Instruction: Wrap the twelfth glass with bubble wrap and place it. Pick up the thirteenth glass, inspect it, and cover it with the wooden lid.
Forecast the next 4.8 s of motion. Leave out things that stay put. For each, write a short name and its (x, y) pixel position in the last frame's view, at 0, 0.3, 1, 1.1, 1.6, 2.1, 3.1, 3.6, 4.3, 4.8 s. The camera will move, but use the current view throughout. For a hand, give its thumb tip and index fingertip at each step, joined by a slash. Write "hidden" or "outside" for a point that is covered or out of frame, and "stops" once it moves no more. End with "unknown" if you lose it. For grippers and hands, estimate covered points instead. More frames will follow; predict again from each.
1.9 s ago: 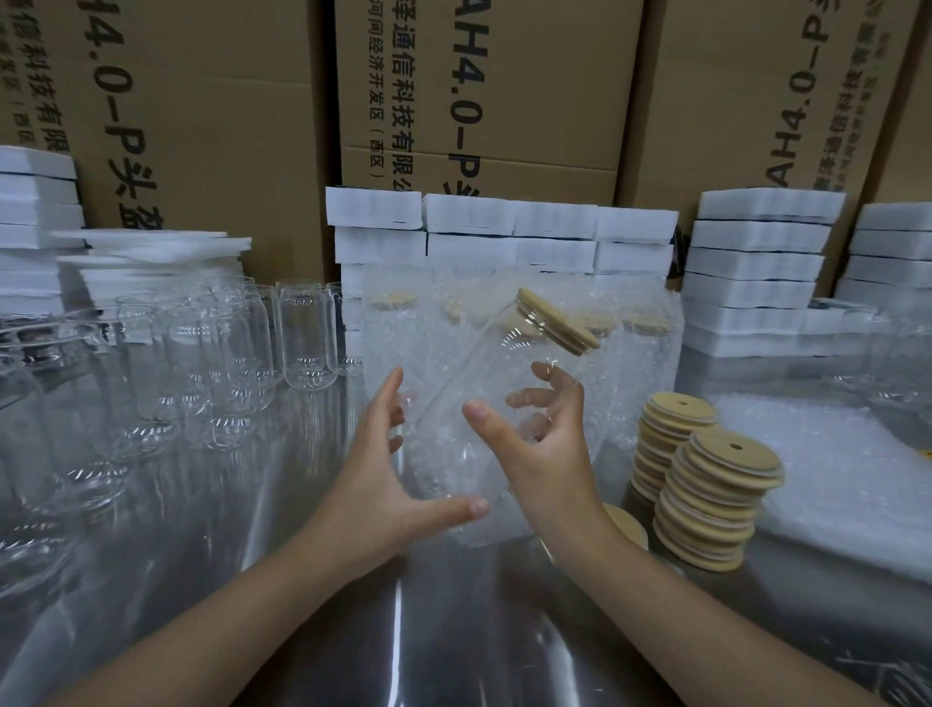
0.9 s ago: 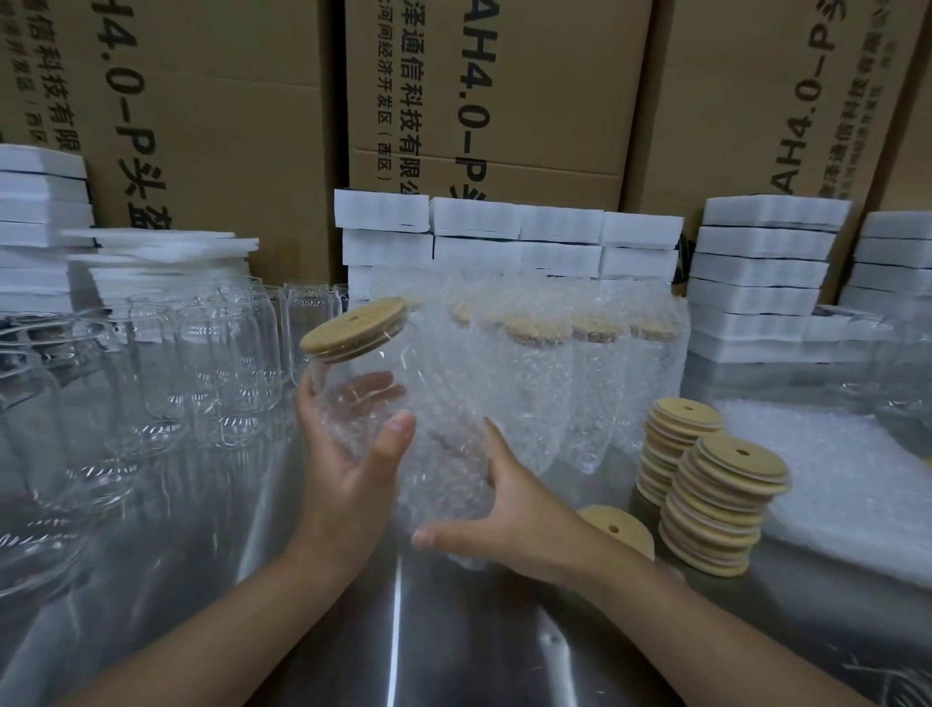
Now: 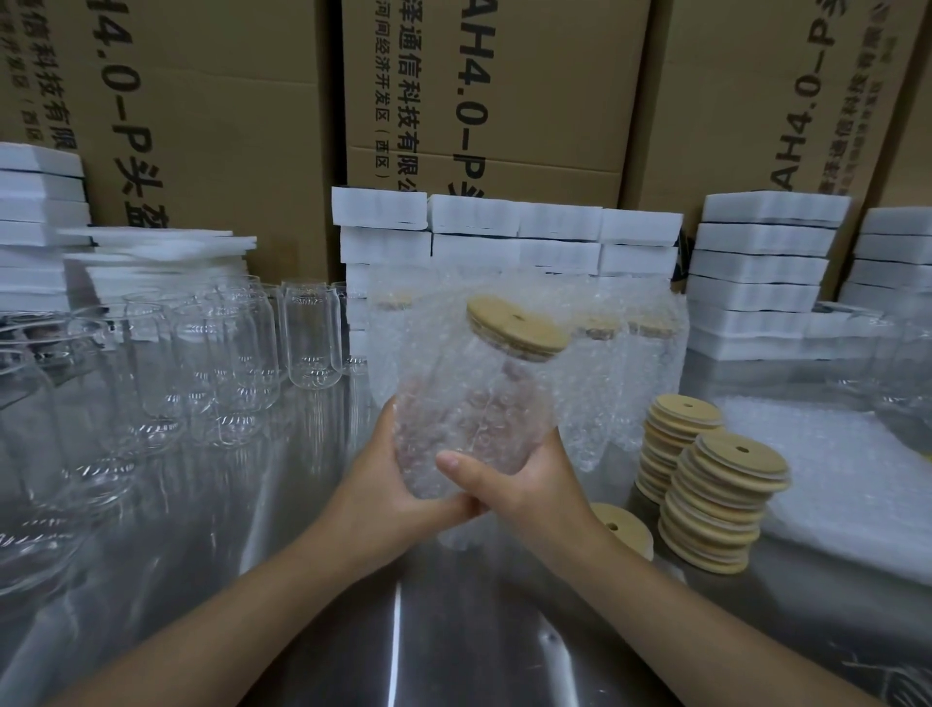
clear glass with wooden lid: (481, 401) (416, 418) (388, 431) (409, 430) (506, 406) (411, 389) (403, 371) (401, 366) (393, 359) (393, 359)
bubble wrap bag: (469, 423) (427, 410) (389, 423) (405, 423) (510, 384) (416, 357) (403, 351) (405, 347) stops
left hand: (490, 498)/(453, 397) (483, 466)/(434, 387) (392, 397)/(357, 355) (412, 401)/(377, 352) (509, 543)/(451, 378) (465, 462)/(389, 379) (432, 404)/(355, 361) (414, 423)/(350, 363) (334, 308)/(313, 267) (317, 314)/(318, 312)
right hand: (438, 466)/(466, 385) (472, 417)/(465, 373) (442, 443)/(429, 419) (407, 513)/(442, 391) (459, 418)/(508, 372) (428, 451)/(472, 373) (474, 430)/(481, 373) (485, 428)/(492, 377) (430, 486)/(410, 453) (437, 479)/(416, 455)

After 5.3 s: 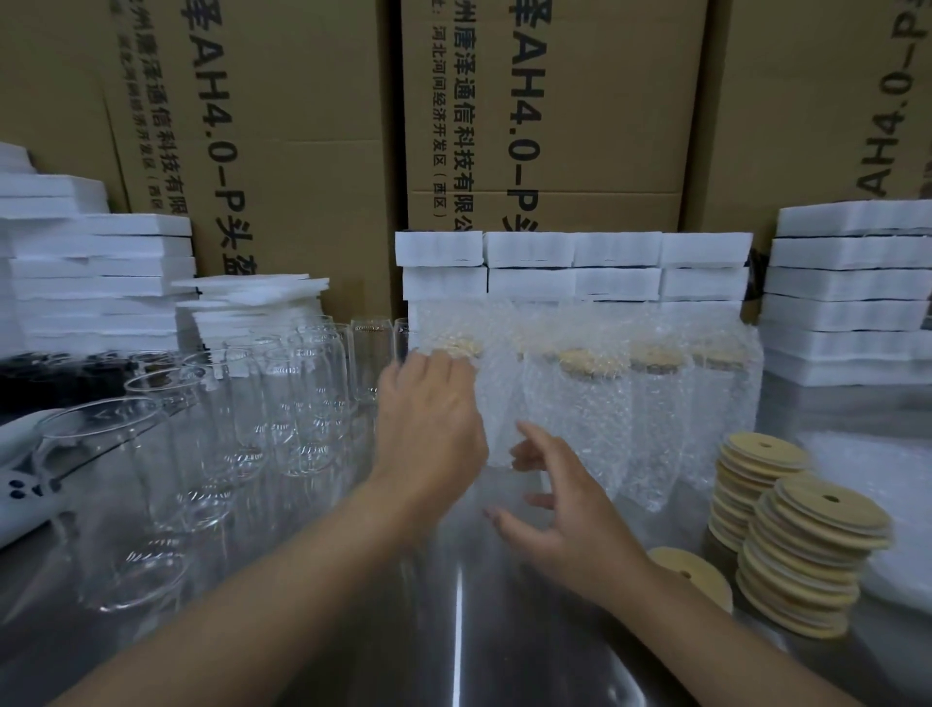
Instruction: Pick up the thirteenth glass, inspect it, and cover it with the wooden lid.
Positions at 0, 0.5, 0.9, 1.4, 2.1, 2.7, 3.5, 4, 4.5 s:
clear glass: (444, 437) (544, 450) (547, 452) (524, 466) (538, 480) (530, 477) (526, 466) (520, 464) (488, 462)
left hand: (465, 400)/(466, 367) (560, 504)/(568, 439) (548, 512)/(506, 410) (521, 513)/(495, 429) (518, 506)/(495, 418) (540, 529)/(493, 422) (529, 501)/(493, 410) (549, 524)/(495, 401) (510, 454)/(537, 458)
right hand: (480, 514)/(503, 419) (495, 498)/(548, 415) (502, 493)/(566, 406) (509, 508)/(533, 424) (508, 495)/(545, 437) (581, 436)/(545, 428) (494, 507)/(549, 416) (582, 426)/(550, 402) (547, 458)/(540, 424)

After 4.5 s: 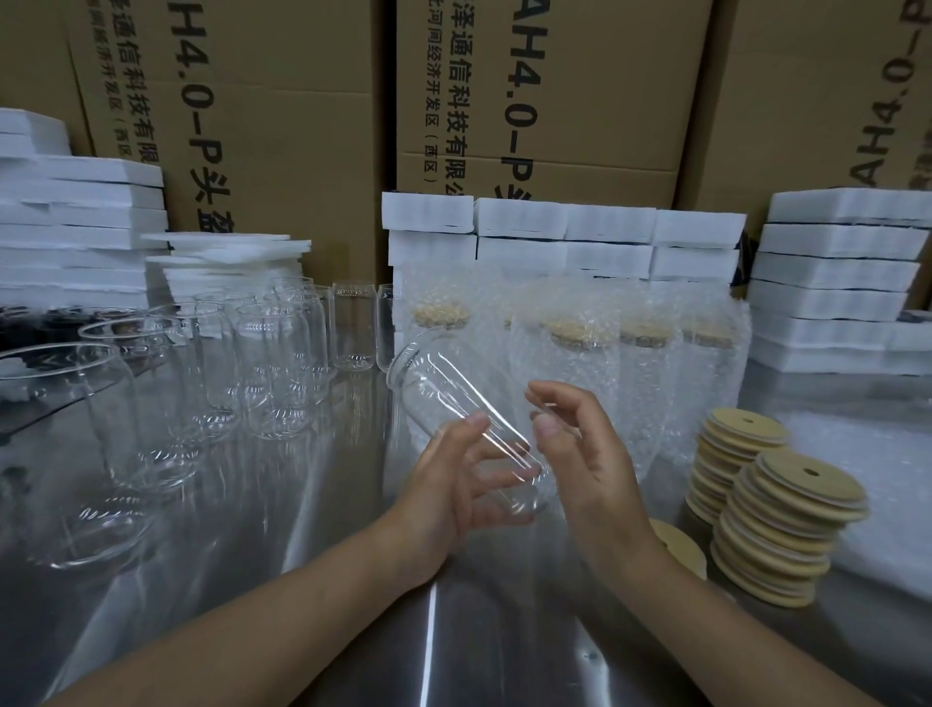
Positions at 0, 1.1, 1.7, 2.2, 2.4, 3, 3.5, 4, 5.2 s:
clear glass: (469, 426) (537, 444) (536, 443) (537, 428) (517, 438) (517, 441) (537, 452) (530, 456) (528, 455)
left hand: (493, 415)/(520, 424) (480, 404)/(548, 451) (480, 412)/(554, 456) (484, 420)/(525, 433) (504, 410)/(535, 416) (519, 452)/(494, 416) (511, 451)/(533, 435) (550, 511)/(519, 419) (571, 509)/(537, 429)
right hand: (531, 420)/(525, 387) (497, 450)/(541, 382) (541, 411)/(546, 385) (566, 401)/(559, 401) (527, 424)/(545, 369) (534, 412)/(550, 355) (572, 404)/(567, 353) (564, 406)/(585, 354) (540, 411)/(567, 364)

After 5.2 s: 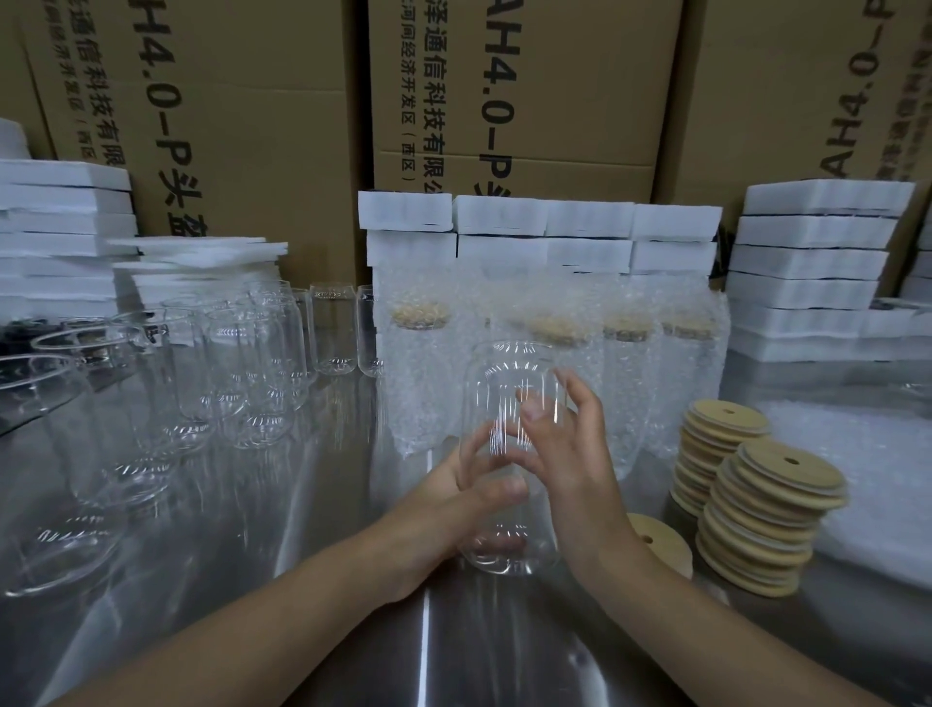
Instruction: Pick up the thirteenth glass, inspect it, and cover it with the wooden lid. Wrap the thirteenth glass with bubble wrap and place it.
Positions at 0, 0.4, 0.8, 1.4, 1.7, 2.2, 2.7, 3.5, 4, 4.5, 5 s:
clear glass: (510, 455) (487, 435) (461, 423) (479, 423) (532, 445) (524, 443) (514, 450) (513, 453) (507, 450) (495, 439) (483, 444)
round wooden lid: (654, 541) (643, 534) (636, 530) (627, 350) (612, 344) (565, 370) (546, 380) (545, 387) (542, 383) (544, 379) (495, 344)
left hand: (553, 509)/(520, 427) (527, 480)/(486, 413) (495, 454)/(452, 392) (520, 490)/(463, 392) (529, 530)/(499, 408) (544, 532)/(505, 402) (545, 538)/(502, 390) (540, 537)/(500, 398) (530, 535)/(491, 400) (524, 510)/(471, 374) (515, 474)/(469, 401)
right hand: (520, 410)/(547, 361) (531, 381)/(512, 406) (607, 570)/(565, 505) (589, 370)/(643, 344) (609, 363)/(616, 326) (563, 389)/(549, 332) (568, 385)/(541, 339) (559, 395)/(532, 349) (555, 396)/(536, 344) (518, 375)/(537, 315) (902, 397)/(883, 379)

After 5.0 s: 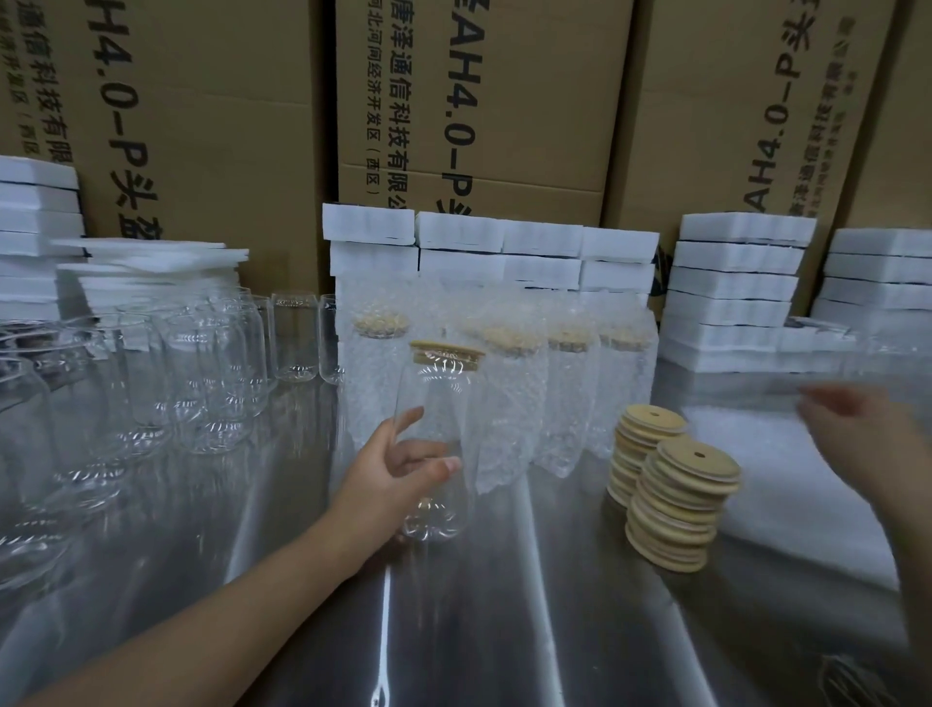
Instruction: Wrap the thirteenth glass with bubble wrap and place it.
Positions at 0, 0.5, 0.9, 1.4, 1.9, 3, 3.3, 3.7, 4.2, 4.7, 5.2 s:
clear glass: (437, 445) (425, 434) (400, 418) (395, 406) (436, 434) (448, 421) (481, 422) (518, 408) (504, 416) (502, 424) (486, 426)
round wooden lid: (447, 353) (422, 341) (383, 324) (375, 312) (423, 329) (468, 352) (516, 367) (571, 351) (541, 350) (530, 345) (519, 342)
bubble wrap bag: (808, 474) (779, 424) (594, 423) (515, 484) (505, 496) (485, 490) (473, 485) (484, 464) (473, 466) (479, 476) (475, 489)
left hand: (465, 470)/(426, 405) (432, 450)/(416, 406) (422, 439)/(390, 386) (427, 436)/(392, 376) (447, 461)/(437, 405) (479, 485)/(430, 380) (489, 501)/(448, 387) (438, 425)/(445, 446) (413, 422)/(420, 429) (428, 408)/(425, 416) (509, 525)/(446, 395)
right hand: (788, 401)/(776, 386) (805, 409)/(809, 443) (569, 358)/(583, 361) (471, 473)/(469, 475) (468, 457)/(466, 462) (461, 441)/(467, 407) (442, 465)/(492, 398) (487, 416)/(535, 382) (472, 427)/(524, 388) (470, 435)/(514, 387) (481, 424)/(506, 372)

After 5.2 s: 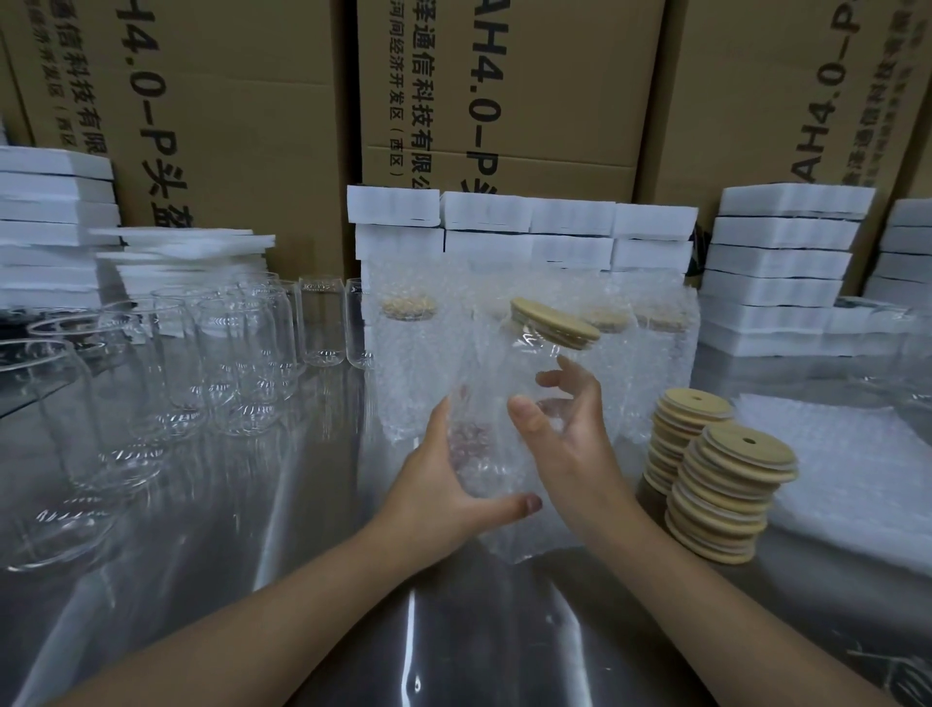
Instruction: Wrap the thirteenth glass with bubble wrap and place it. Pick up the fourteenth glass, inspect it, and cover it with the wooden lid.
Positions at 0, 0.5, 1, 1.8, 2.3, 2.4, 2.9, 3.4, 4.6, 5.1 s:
clear glass: (520, 408) (483, 397) (469, 435) (487, 398) (324, 353) (329, 343) (343, 335) stops
round wooden lid: (555, 321) (486, 303) (447, 356) (481, 319) (319, 281) (323, 274) (340, 287) (345, 288) (343, 280) (343, 280)
bubble wrap bag: (510, 474) (495, 470) (480, 464) (497, 408) (320, 333) (325, 328) (340, 319) stops
clear glass: (242, 367) (242, 367) (242, 367) (242, 367) (242, 367) (242, 367) (242, 367) (242, 367) (253, 370) (435, 412)
left hand: (545, 510)/(478, 377) (497, 438)/(434, 355) (476, 408)/(429, 346) (533, 465)/(458, 367) (378, 352)/(278, 328) (379, 339)/(282, 324) (370, 347)/(305, 317) (365, 353)/(300, 323) (256, 341)/(243, 302) (463, 388)/(459, 370)
right hand: (517, 406)/(540, 353) (482, 431)/(500, 356) (446, 487)/(483, 361) (508, 414)/(570, 319) (466, 448)/(482, 366) (448, 464)/(464, 376) (430, 481)/(448, 382) (432, 486)/(434, 397) (447, 474)/(442, 458) (446, 482)/(476, 385)

